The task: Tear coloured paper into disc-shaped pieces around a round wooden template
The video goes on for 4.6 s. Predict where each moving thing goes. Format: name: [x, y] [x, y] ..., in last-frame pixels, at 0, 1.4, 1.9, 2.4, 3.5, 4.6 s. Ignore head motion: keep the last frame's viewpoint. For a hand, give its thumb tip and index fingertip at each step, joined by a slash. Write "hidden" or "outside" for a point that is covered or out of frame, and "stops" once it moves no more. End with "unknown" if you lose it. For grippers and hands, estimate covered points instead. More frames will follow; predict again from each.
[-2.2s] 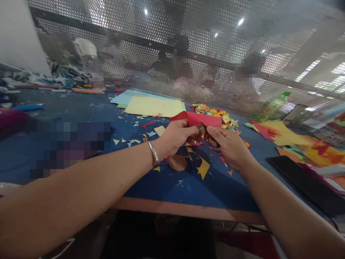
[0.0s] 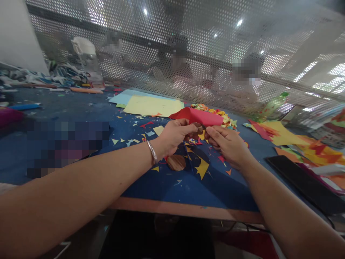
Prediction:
left hand: [200, 128]/[200, 129] [197, 133]/[194, 134] [197, 132]/[192, 131] [198, 133]/[195, 134] [198, 136]/[193, 135] [198, 135]/[197, 134]
right hand: [206, 127]/[207, 139] [205, 132]/[214, 144] [204, 131]/[213, 143] [204, 131]/[211, 144] [204, 132]/[209, 144] [207, 131]/[214, 143]

